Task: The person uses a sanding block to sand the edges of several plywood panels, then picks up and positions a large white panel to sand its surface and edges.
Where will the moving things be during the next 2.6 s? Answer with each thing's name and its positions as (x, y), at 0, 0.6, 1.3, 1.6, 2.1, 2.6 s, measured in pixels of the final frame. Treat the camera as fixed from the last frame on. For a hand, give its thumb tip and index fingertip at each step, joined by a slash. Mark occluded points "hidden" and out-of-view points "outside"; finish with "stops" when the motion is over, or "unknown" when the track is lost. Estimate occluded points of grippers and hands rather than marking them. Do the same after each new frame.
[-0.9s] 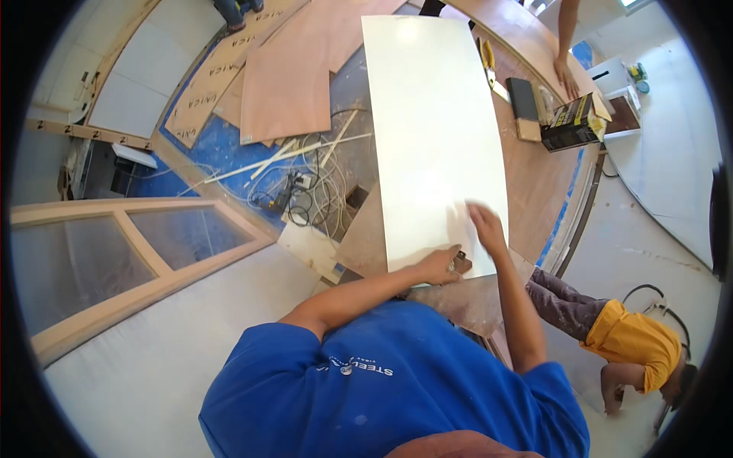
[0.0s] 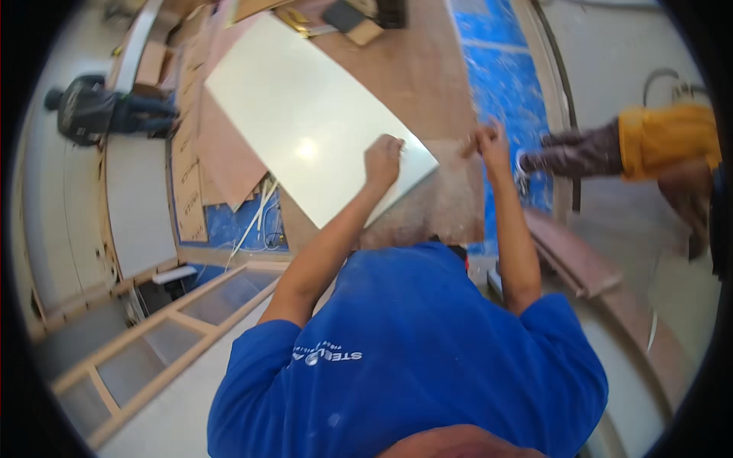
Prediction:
large white panel: (314, 120) (314, 120) (315, 123) (316, 125) (307, 131) (238, 118)
small brown sanding block: (471, 147) (446, 90) (437, 97) (437, 97) (437, 97) hidden
left hand: (399, 148)/(398, 150) (334, 191)/(325, 182) (253, 137)/(256, 144) (250, 132)/(257, 142) (233, 142)/(247, 145) (183, 151)/(193, 132)
right hand: (471, 128)/(476, 118) (438, 91)/(446, 77) (421, 126)/(436, 106) (416, 149)/(430, 138) (418, 147)/(428, 152) (324, 140)/(318, 111)

